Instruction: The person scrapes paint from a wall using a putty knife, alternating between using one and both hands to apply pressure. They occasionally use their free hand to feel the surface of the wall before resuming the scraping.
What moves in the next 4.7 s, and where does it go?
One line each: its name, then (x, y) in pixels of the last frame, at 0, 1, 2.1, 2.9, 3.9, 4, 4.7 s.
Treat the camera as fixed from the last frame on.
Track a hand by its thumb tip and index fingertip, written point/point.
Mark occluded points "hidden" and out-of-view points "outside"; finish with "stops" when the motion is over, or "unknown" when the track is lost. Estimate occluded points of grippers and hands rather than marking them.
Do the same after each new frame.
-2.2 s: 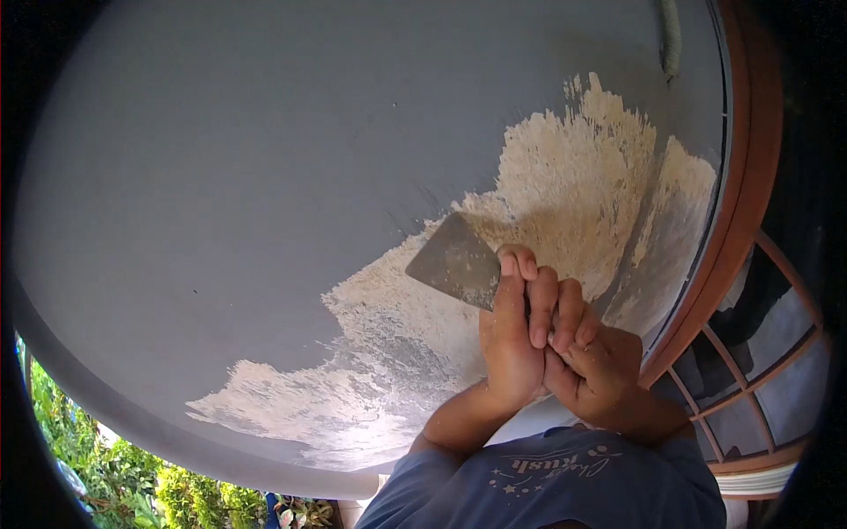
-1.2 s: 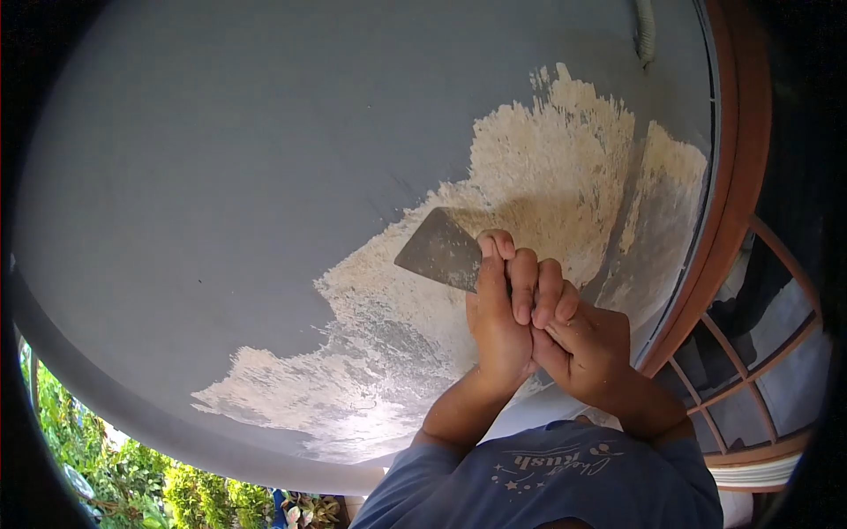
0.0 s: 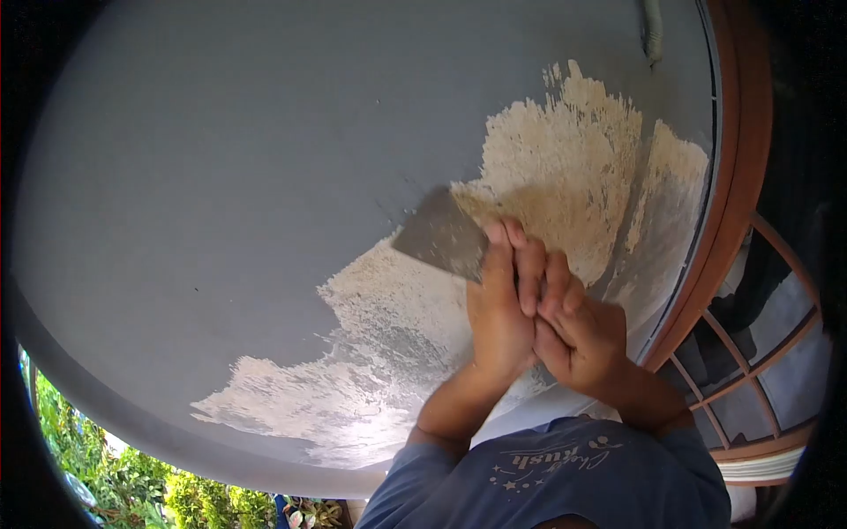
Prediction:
metal putty knife: (467, 247) (468, 249) (464, 250) (463, 227) (480, 245) (485, 256) (477, 263)
left hand: (494, 228)/(524, 237) (496, 224)/(527, 233) (487, 230)/(521, 244) (482, 202)/(520, 209) (503, 217)/(536, 218) (499, 227)/(531, 229) (494, 236)/(529, 242)
right hand: (528, 331)/(539, 303) (530, 329)/(539, 303) (521, 333)/(529, 311) (529, 313)/(537, 289) (548, 317)/(554, 291) (545, 321)/(551, 297) (534, 332)/(543, 306)

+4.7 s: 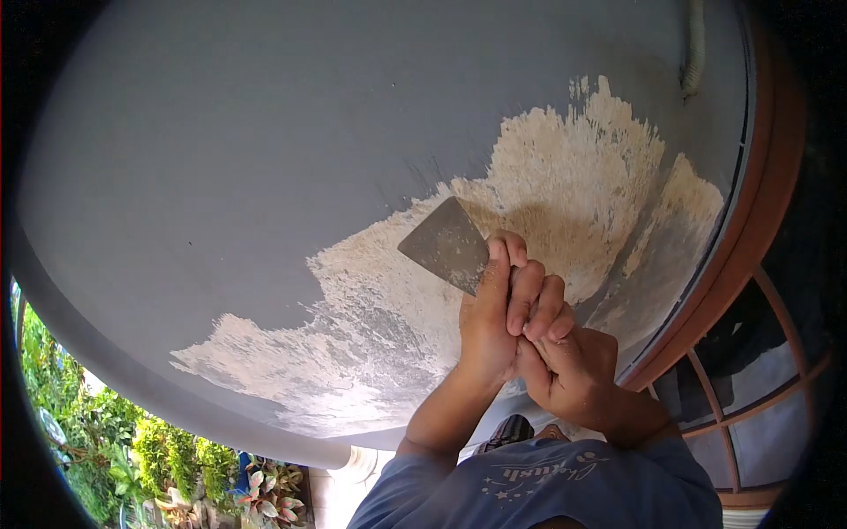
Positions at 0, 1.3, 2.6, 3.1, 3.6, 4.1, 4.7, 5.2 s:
metal putty knife: (467, 262) (462, 215) (472, 251) (478, 243) (481, 262) (490, 242) (485, 253) (484, 254)
left hand: (488, 239)/(522, 252) (486, 193)/(523, 205) (489, 221)/(529, 234) (509, 215)/(545, 226) (514, 242)/(541, 254) (533, 213)/(561, 219) (521, 233)/(548, 237) (517, 237)/(544, 241)
right hand: (512, 340)/(525, 317) (511, 315)/(525, 289) (513, 329)/(525, 311) (526, 338)/(536, 312) (527, 347)/(537, 323) (543, 327)/(553, 302) (531, 339)/(543, 317) (525, 337)/(539, 315)

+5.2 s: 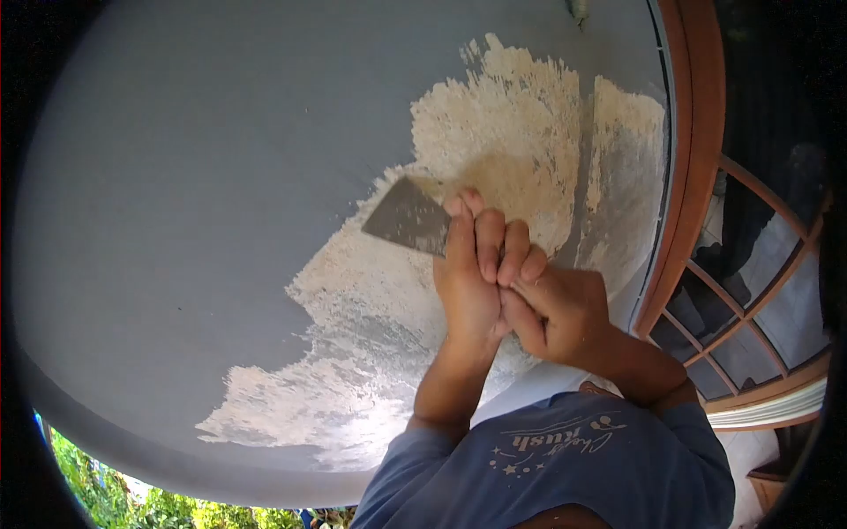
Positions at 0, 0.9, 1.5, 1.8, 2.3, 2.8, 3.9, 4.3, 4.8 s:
metal putty knife: (431, 227) (427, 215) (436, 218) (436, 227) (438, 228) (428, 217) (489, 186) (480, 173) (495, 220)
left hand: (455, 201)/(480, 195) (454, 183)/(478, 176) (463, 191)/(488, 186) unknown
right hand: (501, 291)/(505, 265) (500, 283)/(500, 254) (502, 288)/(504, 262) (505, 298)/(508, 272) (502, 299)/(506, 274) (495, 293)/(503, 269) (519, 238)/(523, 196) (505, 227)/(505, 184) (513, 253)/(511, 216)

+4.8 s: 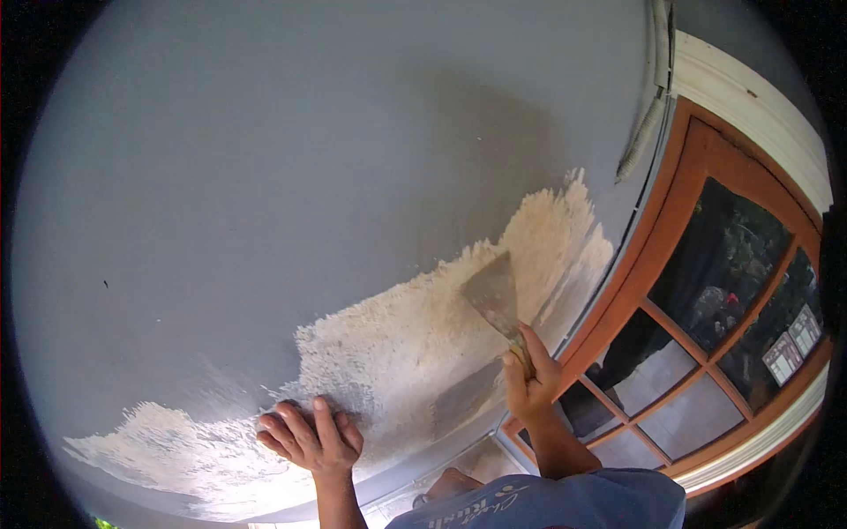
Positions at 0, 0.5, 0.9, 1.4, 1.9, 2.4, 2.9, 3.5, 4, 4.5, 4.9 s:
metal putty knife: (503, 315) (526, 299) (467, 327) (379, 363) (406, 355) (370, 389) (330, 407) (309, 394) (300, 410) (301, 446) (290, 438)
left hand: (340, 419)/(310, 394) (343, 422)/(314, 397) (377, 427)/(384, 407) (405, 383)/(428, 372) (416, 366)/(437, 368) (378, 401)/(407, 408) (334, 424)/(376, 433) (314, 420)/(362, 427) (304, 431)/(353, 436) (304, 458)/(347, 464) (295, 451)/(338, 455)
right hand: (511, 348)/(520, 316) (527, 346)/(543, 315) (482, 370)/(490, 331) (492, 397)/(488, 350) (529, 302)/(546, 260) stops

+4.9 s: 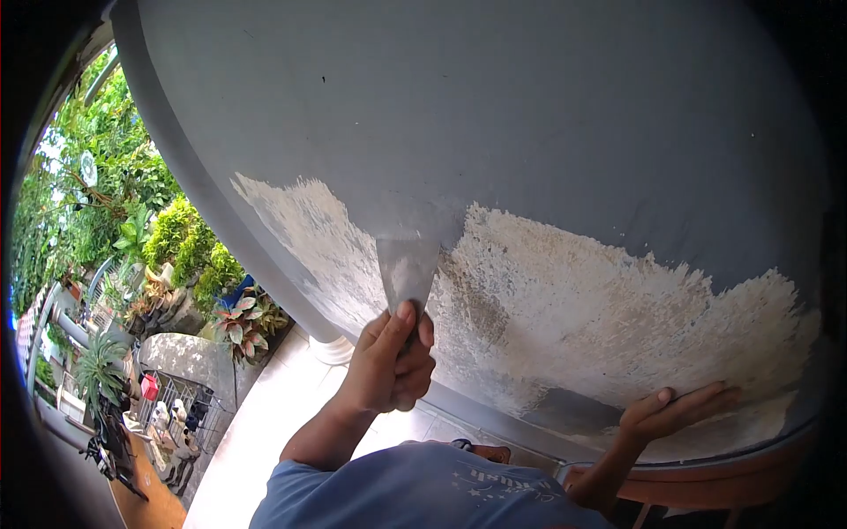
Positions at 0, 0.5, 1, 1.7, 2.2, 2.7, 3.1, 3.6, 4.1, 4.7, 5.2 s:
metal putty knife: (406, 291) (401, 308) (396, 304) (401, 285) (399, 284) (400, 290) (395, 303) (391, 305) (403, 292) (413, 287) (412, 285)

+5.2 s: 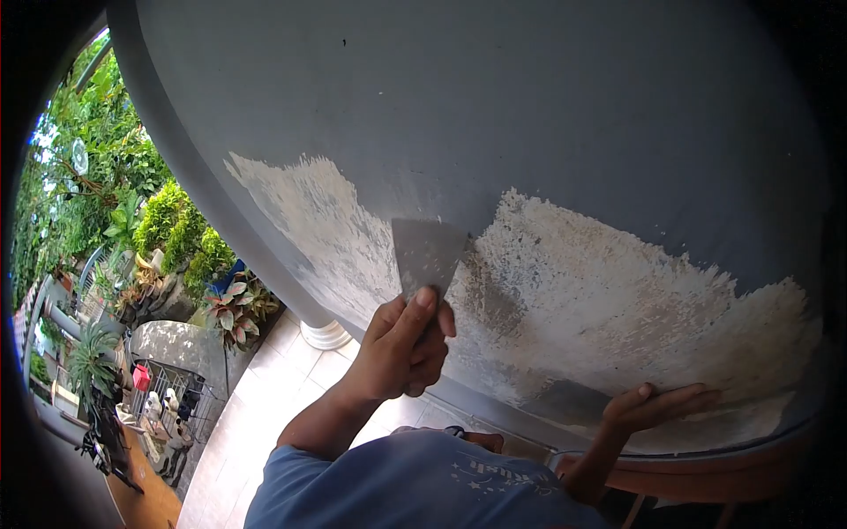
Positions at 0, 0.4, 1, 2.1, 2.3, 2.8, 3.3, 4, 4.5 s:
metal putty knife: (426, 274) (428, 271) (417, 289) (418, 271) (420, 295) (414, 289) (410, 287) (408, 294) (406, 299)

